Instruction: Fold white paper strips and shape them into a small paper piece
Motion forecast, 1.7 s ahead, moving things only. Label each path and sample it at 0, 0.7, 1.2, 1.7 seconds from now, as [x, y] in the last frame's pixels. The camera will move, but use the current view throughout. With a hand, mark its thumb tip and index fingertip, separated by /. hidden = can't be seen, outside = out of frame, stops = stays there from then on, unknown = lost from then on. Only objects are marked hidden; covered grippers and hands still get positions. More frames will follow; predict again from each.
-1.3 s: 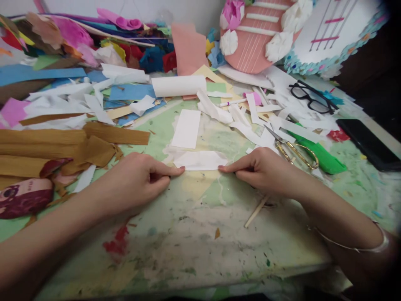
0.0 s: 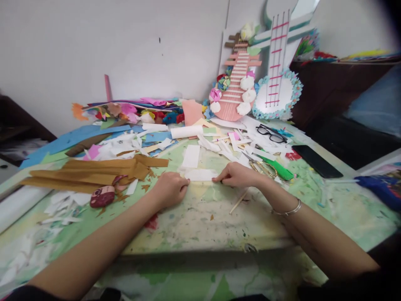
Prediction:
left hand: [185, 184]/[183, 190] [187, 186]/[187, 189] [189, 186]/[191, 187] [195, 181]/[184, 169]
right hand: [222, 181]/[215, 184] [189, 172]/[185, 171] [194, 171]/[188, 170] [214, 164]/[208, 158]

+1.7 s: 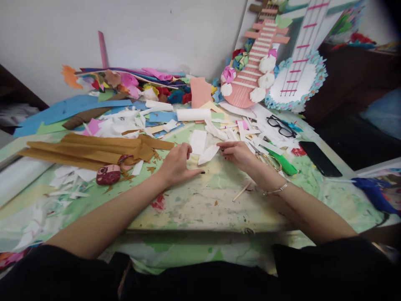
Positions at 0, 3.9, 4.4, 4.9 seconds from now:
left hand: [202, 168]/[192, 156] [196, 162]/[199, 164] stops

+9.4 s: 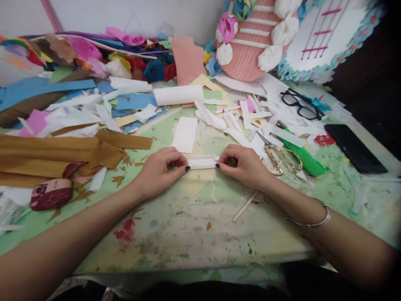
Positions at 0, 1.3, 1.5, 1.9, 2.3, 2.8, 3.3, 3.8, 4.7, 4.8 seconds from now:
left hand: [186, 167]/[186, 170] [185, 166]/[183, 168] [185, 165]/[189, 167] [194, 177]/[199, 171] [192, 177]/[198, 170] [191, 172]/[199, 161] [189, 168]/[198, 159] [188, 170]/[195, 165] [184, 170]/[194, 167] [184, 170]/[194, 169]
right hand: [220, 165]/[220, 166] [222, 166]/[212, 167] [218, 170]/[213, 173] [216, 175]/[214, 173] [216, 173]/[212, 170] [221, 168]/[215, 170] [221, 167]/[214, 168] [220, 168]/[216, 171] stops

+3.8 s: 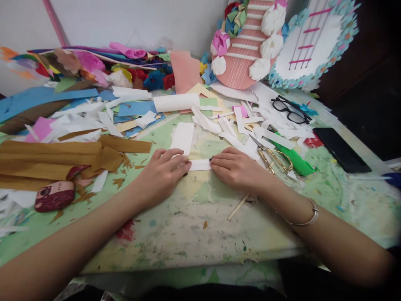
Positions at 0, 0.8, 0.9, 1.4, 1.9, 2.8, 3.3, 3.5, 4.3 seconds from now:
left hand: [185, 171]/[192, 167] [182, 172]/[191, 169] [181, 172]/[191, 170] [185, 166]/[189, 166] [185, 165]/[188, 167] [183, 159]/[183, 160] [184, 163]/[180, 165] [183, 165]/[181, 166] [185, 166]/[187, 165]
right hand: [215, 169]/[212, 173] [213, 169]/[210, 173] [213, 170]/[210, 173] [213, 170]/[211, 173] [213, 166]/[209, 169] [217, 160]/[213, 159] [215, 161]/[210, 159] [216, 163]/[212, 161] [215, 164]/[208, 164]

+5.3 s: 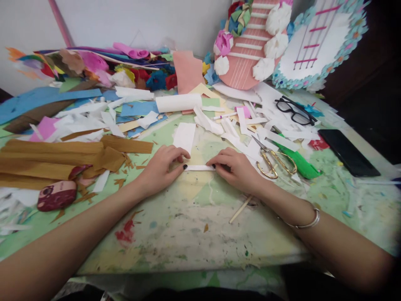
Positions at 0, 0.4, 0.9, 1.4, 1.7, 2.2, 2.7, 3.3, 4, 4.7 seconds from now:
left hand: [184, 164]/[189, 162] [185, 167]/[199, 168] [192, 171]/[199, 169] [186, 166]/[199, 168] [189, 168]/[203, 170] [190, 169]/[203, 168] [192, 176]/[199, 166] [190, 182]/[201, 166] [182, 178]/[186, 172] [178, 180]/[181, 180]
right hand: [217, 164]/[207, 167] [218, 163]/[211, 167] [211, 164]/[208, 164] [210, 168]/[202, 170] [213, 169]/[204, 170] [212, 173]/[209, 171] [212, 173]/[210, 172] [213, 179]/[206, 169] [216, 176]/[208, 167] [222, 173]/[212, 169]

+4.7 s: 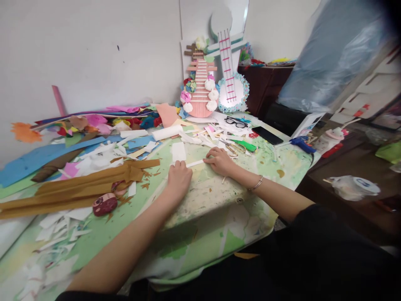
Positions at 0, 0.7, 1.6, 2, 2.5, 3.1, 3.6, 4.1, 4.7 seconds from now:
folded white paper strip: [195, 164] [193, 164] [191, 165] [193, 162] [208, 142] stops
white paper rectangle: [179, 151] [179, 151] [179, 151] [180, 149] [187, 148] [196, 156] [196, 161] stops
left hand: [185, 171]/[186, 174] [176, 173]/[180, 171] [173, 156]/[172, 154] [180, 156]/[177, 154] [189, 154]/[187, 150] [197, 165]/[199, 168] [197, 172]/[201, 172] stops
right hand: [209, 161]/[202, 162] [213, 160]/[204, 161] [202, 160]/[201, 163] [203, 157]/[203, 156] [212, 144]/[207, 137] [204, 161]/[200, 164] [206, 166]/[204, 169] stops

